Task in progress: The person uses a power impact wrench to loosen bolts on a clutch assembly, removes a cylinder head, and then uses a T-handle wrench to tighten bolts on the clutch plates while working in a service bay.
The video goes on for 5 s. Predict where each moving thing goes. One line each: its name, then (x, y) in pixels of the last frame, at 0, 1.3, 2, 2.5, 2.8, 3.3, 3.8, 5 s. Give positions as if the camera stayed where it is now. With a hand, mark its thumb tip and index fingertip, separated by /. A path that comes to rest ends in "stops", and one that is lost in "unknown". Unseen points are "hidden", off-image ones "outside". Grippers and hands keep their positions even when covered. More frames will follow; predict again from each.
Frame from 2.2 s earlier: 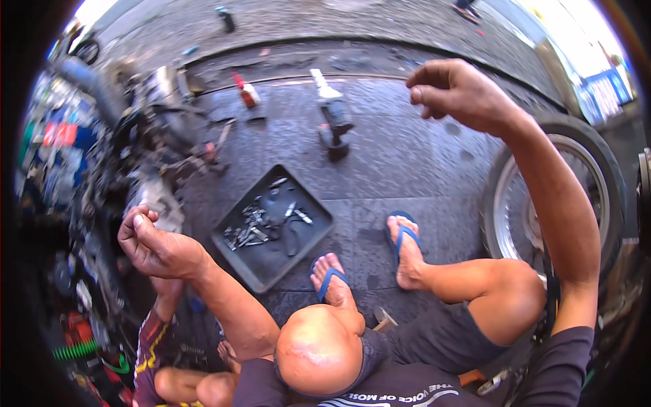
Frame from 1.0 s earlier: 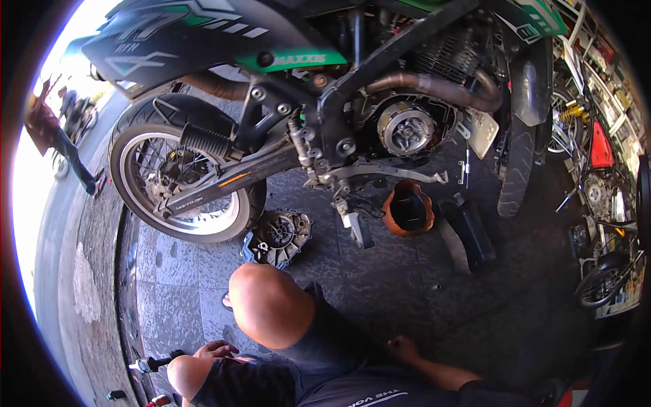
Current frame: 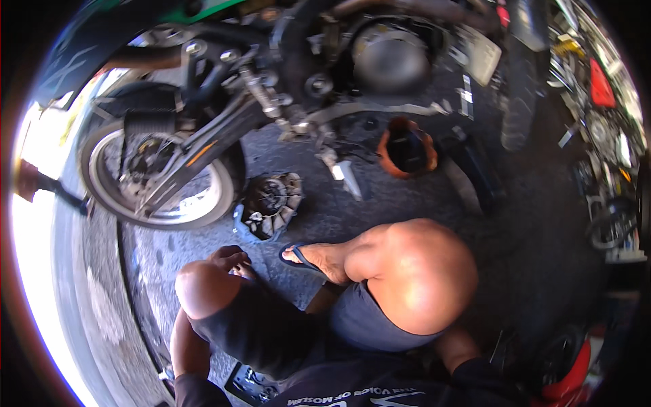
bunch of clutch coil springs: hidden hidden (465, 183) (466, 174) (460, 173) (433, 169) (426, 123) (416, 79)
left hand: (251, 300)/(253, 300) (245, 240)/(245, 246) (250, 221)/(251, 227) (229, 231)/(230, 237) (213, 245)/(216, 251) (390, 160)/(390, 167) (409, 110)/(422, 113) (395, 82)/(410, 92)
right hand: (391, 286)/(398, 278) (474, 216)/(480, 216) (474, 184)/(475, 176) (465, 175)/(471, 173) (463, 180)/(466, 171) (431, 184)/(436, 148) (433, 127)/(429, 99) (419, 82)/(426, 77)

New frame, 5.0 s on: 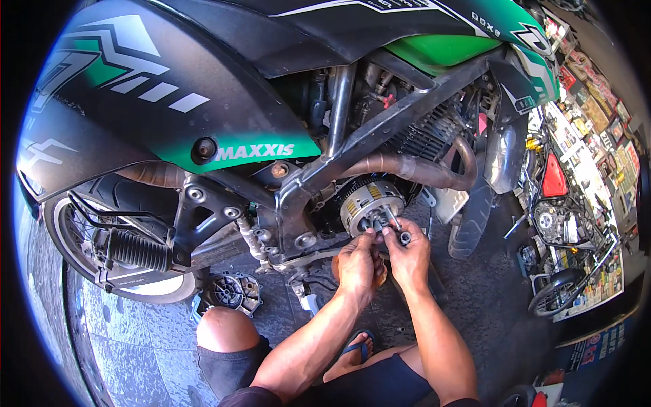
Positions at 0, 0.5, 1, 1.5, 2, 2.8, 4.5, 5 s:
bunch of clutch coil springs: (387, 228) (386, 228) (383, 227) (382, 227) (381, 228) (384, 232) (368, 246) (383, 297)
left hand: (368, 230)/(380, 242) (365, 229)/(379, 237) (363, 224)/(376, 231) (363, 226)/(376, 233) (362, 227)/(374, 234) (363, 231)/(378, 238) (348, 241)/(364, 244) (377, 282)/(390, 285)
right hand: (389, 231)/(395, 223) (392, 221)/(399, 219) (393, 218)/(394, 222) (393, 215)/(396, 218) (393, 212)/(394, 217) (400, 222)/(403, 230) (374, 243)/(382, 239) (436, 291)/(439, 291)

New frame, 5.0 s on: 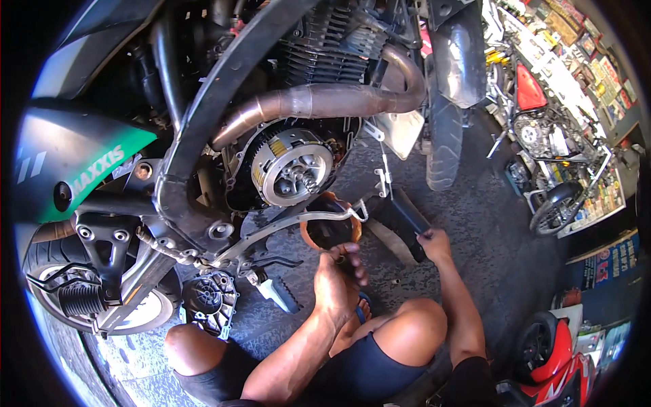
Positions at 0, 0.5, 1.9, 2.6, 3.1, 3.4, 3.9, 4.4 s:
bunch of clutch coil springs: (347, 265) (364, 263) (312, 227) (316, 209) (316, 229) (311, 208) (306, 179) (297, 179)
single clutch coil spring: hidden (413, 247) (317, 169) (313, 167) (313, 167) (313, 167) hidden hidden
left hand: (334, 249)/(352, 249) (361, 250)/(374, 250) (294, 216)/(323, 223) (296, 195)/(323, 197) (281, 204)/(322, 206) (266, 217)/(308, 214) (267, 216)/(313, 220) (264, 220)/(309, 225)
right hand: (420, 235)/(424, 234) (408, 241)/(400, 238) (327, 178)/(338, 165) (330, 189)/(341, 171) (321, 239)/(310, 215) (316, 220)/(315, 199) (309, 191)/(317, 170) (294, 189)/(311, 166)

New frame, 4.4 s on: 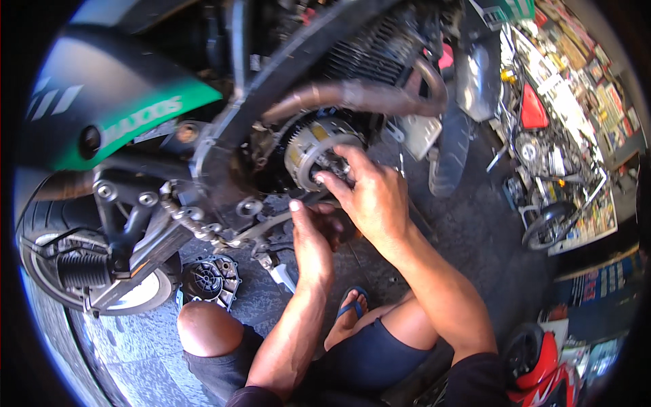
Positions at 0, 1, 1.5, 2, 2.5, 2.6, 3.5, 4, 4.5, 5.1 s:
small metal socket: (393, 279) (398, 287) (367, 262) (367, 262) (367, 262) (367, 262) hidden hidden hidden hidden
round clutch lifter plate with holes: hidden (414, 255) (414, 255) (414, 250) (414, 245) (416, 243) (369, 266) (380, 252) (399, 242) (363, 214)
small metal bolt: hidden hidden hidden hidden hidden hidden hidden (397, 230) (429, 236) (394, 206)
left hand: (290, 203)/(330, 213) (360, 252)/(360, 267) (352, 263)/(349, 274) (354, 266)/(351, 277) (360, 267)/(357, 277) (374, 267)/(370, 268) (363, 263)/(363, 264) (372, 256)/(372, 252) (388, 255)/(386, 248) (355, 229)/(356, 218)
right hand: (329, 175)/(345, 155) (389, 288)/(397, 285) (392, 254)/(396, 251) (419, 255)/(417, 255) (420, 249)/(423, 248) (422, 248)/(424, 249) (395, 239)/(397, 236) (399, 232)/(402, 227) (441, 236)/(436, 233) (382, 217)/(388, 195)

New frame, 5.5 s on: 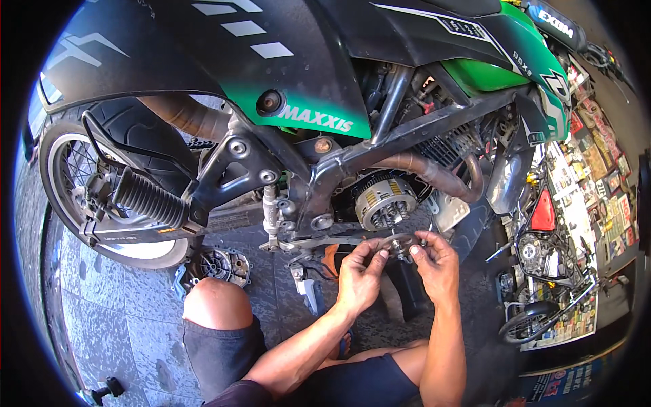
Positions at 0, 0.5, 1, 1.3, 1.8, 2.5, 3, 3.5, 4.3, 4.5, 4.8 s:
round clutch lifter plate with holes: (398, 245) (395, 235) (394, 228) (395, 227) (393, 220) stops
small metal bolt: (420, 256) (417, 253) (414, 250) (414, 250) hidden hidden hidden hidden hidden hidden (414, 243)
left hand: (386, 251)/(390, 244) (370, 229)/(404, 247) (369, 224)/(400, 241) (369, 225)/(399, 242) (368, 221)/(396, 237) (372, 223)/(402, 228) (375, 223)/(403, 226) (376, 223)/(403, 225) (375, 222)/(402, 224) (376, 221)/(404, 225) (376, 222)/(402, 231)
right hand: (411, 249)/(418, 236) (418, 235)/(417, 230) (414, 231)/(417, 225) (414, 231)/(417, 224) (410, 225)/(413, 219) (398, 229)/(407, 223) (399, 222)/(405, 223) (399, 218)/(404, 223) (400, 218)/(404, 226) (404, 221)/(404, 226) (412, 245)/(410, 242)

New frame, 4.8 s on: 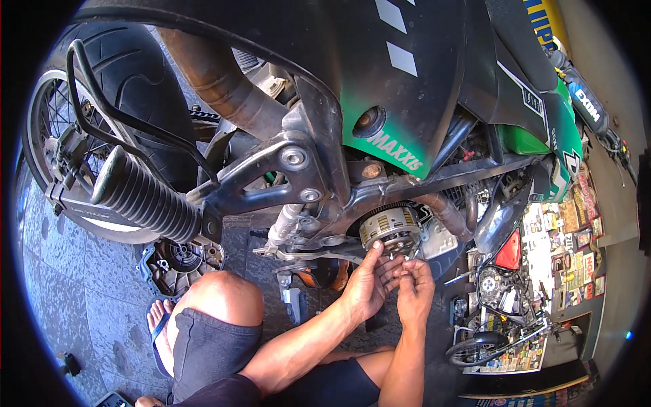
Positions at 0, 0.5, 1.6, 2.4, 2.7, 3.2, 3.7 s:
small metal bolt: (406, 268) (390, 256) (388, 255) (410, 259) (407, 250) (404, 248) (403, 245)
left hand: (377, 242)/(397, 254) (368, 239)/(392, 255) (368, 240)/(391, 252) (365, 246)/(383, 253) (366, 252)/(369, 250) (370, 255)/(369, 250) (371, 244)/(390, 254)
right hand: (403, 269)/(402, 266) (391, 260)/(397, 257) (391, 256)/(394, 258) (410, 262)/(411, 253) (409, 257)/(411, 248) (404, 255)/(410, 247) (405, 248)/(407, 250)

